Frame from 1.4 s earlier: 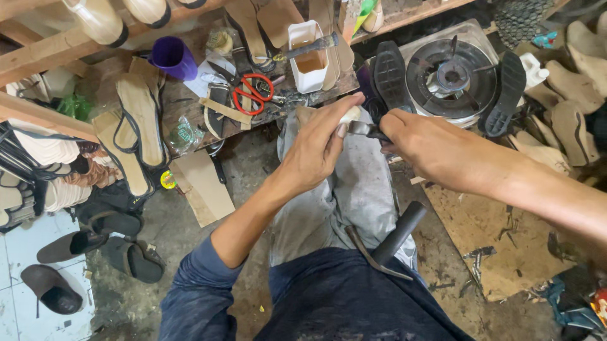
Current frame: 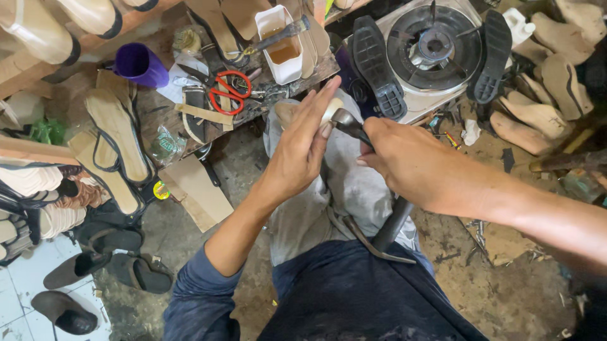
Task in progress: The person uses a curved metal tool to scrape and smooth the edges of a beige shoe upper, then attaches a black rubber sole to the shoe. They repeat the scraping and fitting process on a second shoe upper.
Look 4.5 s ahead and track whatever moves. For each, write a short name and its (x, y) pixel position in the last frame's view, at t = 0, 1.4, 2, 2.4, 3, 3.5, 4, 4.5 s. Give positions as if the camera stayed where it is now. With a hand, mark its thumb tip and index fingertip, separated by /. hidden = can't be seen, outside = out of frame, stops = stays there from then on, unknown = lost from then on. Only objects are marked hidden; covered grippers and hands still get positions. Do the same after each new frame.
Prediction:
beige shoe upper on a last: (328, 112) (300, 108) (299, 106) (306, 116) (306, 117) (297, 120) (287, 111) (285, 106)
metal lasting pincers: (360, 134) (330, 124) (324, 114) (348, 166) (333, 146) (320, 142) (330, 93) (329, 85)
left hand: (327, 126)/(332, 81) (291, 109)/(307, 75) (300, 104)/(305, 71) (301, 128)/(282, 77) (304, 126)/(275, 76) (299, 123)/(279, 69) (273, 106)/(247, 49) (280, 106)/(253, 55)
right hand: (357, 159)/(376, 147) (329, 137)/(345, 123) (346, 136)/(348, 124) (330, 158)/(317, 163) (326, 153)/(342, 145) (320, 160)/(335, 149) (304, 119)/(322, 104) (294, 109)/(313, 81)

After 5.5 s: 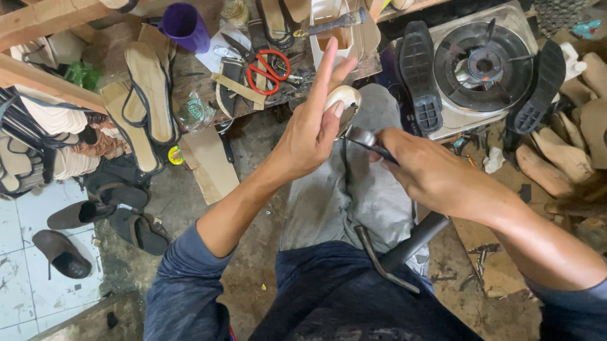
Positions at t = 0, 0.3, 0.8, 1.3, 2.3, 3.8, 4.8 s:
beige shoe upper on a last: (343, 106) (345, 111) (346, 115) (336, 110) (334, 118) (320, 129) (336, 127)
metal lasting pincers: (379, 149) (373, 155) (380, 133) (358, 139) (350, 144) (340, 149) (332, 256)
left hand: (337, 107)/(323, 47) (341, 116)/(328, 58) (348, 122)/(325, 71) (334, 119)/(326, 58) (332, 123)/(323, 62) (306, 138)/(308, 83) (334, 127)/(340, 54)
right hand: (386, 164)/(383, 149) (368, 170)/(356, 162) (380, 165)/(389, 146) (355, 150)/(373, 140) (349, 156)/(366, 146) (335, 168)/(338, 158) (370, 220)/(360, 195)

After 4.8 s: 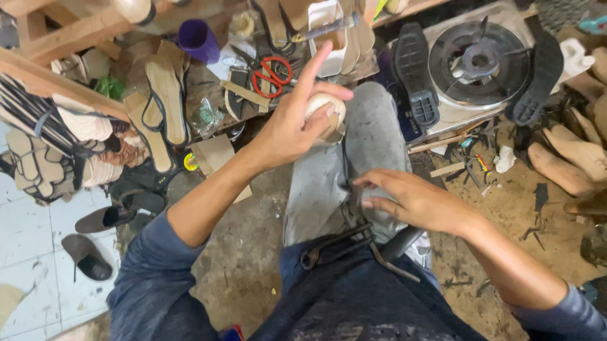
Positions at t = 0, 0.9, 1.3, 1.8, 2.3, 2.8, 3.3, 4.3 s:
beige shoe upper on a last: (328, 116) (341, 152) (342, 155) (338, 158) (343, 158) stops
curved-head hammer with black handle: (398, 244) (455, 209) (399, 126) (357, 151) (387, 141) (373, 133) (390, 106) (390, 120)
left hand: (327, 117)/(327, 48) (342, 108)/(353, 103) (340, 111)/(349, 107) (335, 112)/(346, 106) (333, 114)/(346, 108) (343, 131)/(347, 108) (350, 134)/(351, 107) (350, 132)/(348, 105)
right hand: (367, 207)/(358, 185) (447, 230)/(438, 205) (394, 141)/(395, 152) (363, 168)/(372, 154) (377, 155)/(380, 158) (370, 146)/(371, 127) (381, 134)/(381, 136) (370, 131)/(368, 135)

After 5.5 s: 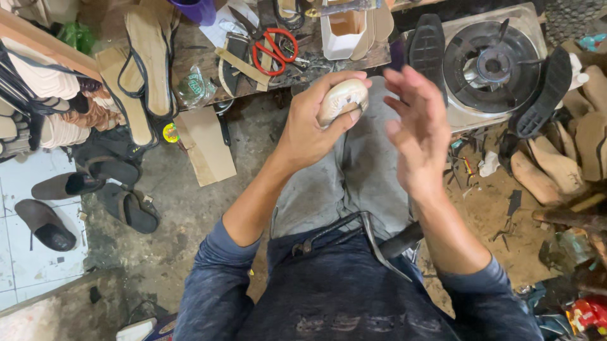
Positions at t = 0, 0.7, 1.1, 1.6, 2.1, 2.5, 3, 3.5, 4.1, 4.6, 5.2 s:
beige shoe upper on a last: (342, 103) (343, 113) (341, 105) (310, 83) (313, 76) (317, 76) (321, 84) (321, 84) stops
black rubber sole: hidden hidden hidden hidden hidden hidden (573, 89) (524, 1) (559, 52) (557, 67) (555, 86)
left hand: (354, 114)/(359, 75) (359, 124)/(359, 88) (358, 116)/(356, 81) (321, 72)/(311, 19) (322, 62)/(315, 13) (327, 60)/(321, 14) (331, 76)/(328, 30) (333, 73)/(328, 28) (336, 78)/(329, 35) (331, 82)/(325, 40) (332, 82)/(325, 38)
right hand: (391, 130)/(405, 83) (352, 117)/(351, 79) (348, 99)/(347, 73) (464, 67)/(472, 46) (526, 92)/(554, 81) (539, 81)/(565, 65) (533, 37)/(563, 14) (502, 22)/outside (553, 76)/(586, 44) unknown

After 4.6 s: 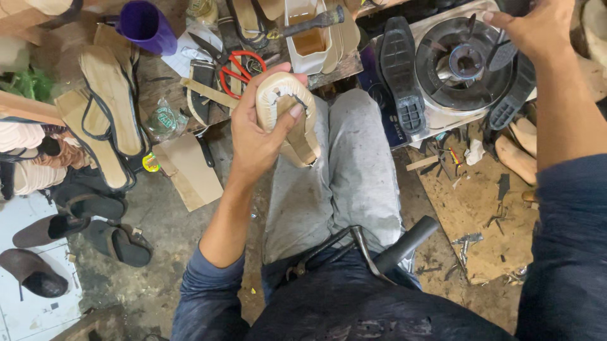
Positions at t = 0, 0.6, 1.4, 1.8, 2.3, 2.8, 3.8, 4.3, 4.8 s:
beige shoe upper on a last: (288, 117) (291, 117) (280, 111) (279, 106) (281, 106) (284, 111) (300, 134) (313, 137) (324, 163)
black rubber sole: (527, 56) (526, 75) (308, 138) (307, 141) (305, 142) (305, 147) (311, 162) (326, 163) (338, 179)
left hand: (298, 109)/(286, 67) (299, 109)/(285, 66) (272, 119)/(284, 75) (300, 113)/(289, 79) (297, 111)/(292, 78) (295, 118)/(293, 87) (313, 134)/(310, 117) (316, 147)/(321, 117) (344, 182)/(335, 141)

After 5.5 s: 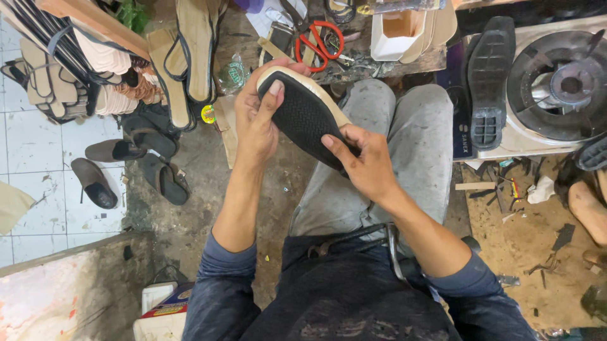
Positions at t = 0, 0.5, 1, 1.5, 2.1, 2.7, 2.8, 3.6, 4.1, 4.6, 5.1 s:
beige shoe upper on a last: (322, 99) (303, 113) (310, 111) (322, 93) (358, 106) (385, 160) (378, 166) (376, 171) (377, 169) (380, 165) (382, 181)
black rubber sole: (308, 119) (316, 98) (322, 91) (315, 115) (345, 127) (396, 187) (389, 193) (386, 189) (388, 187) (391, 181) (390, 203)
left hand: (279, 86)/(286, 61) (283, 54)/(290, 35) (289, 42)/(294, 26) (309, 101)/(284, 61) (334, 120)/(305, 84) (371, 222)/(360, 192) (371, 220)/(361, 197) (381, 171)/(374, 146) (382, 174)/(375, 150) (387, 169)/(377, 139) (407, 179)/(400, 125)
right hand: (326, 138)/(332, 147) (332, 104)/(333, 118) (337, 95)/(338, 110) (328, 121)/(335, 135) (384, 157)/(380, 144) (405, 171)/(423, 144) (396, 178)/(416, 151) (395, 176)/(413, 148) (396, 178)/(414, 149) (396, 174)/(437, 101) (400, 196)/(442, 120)

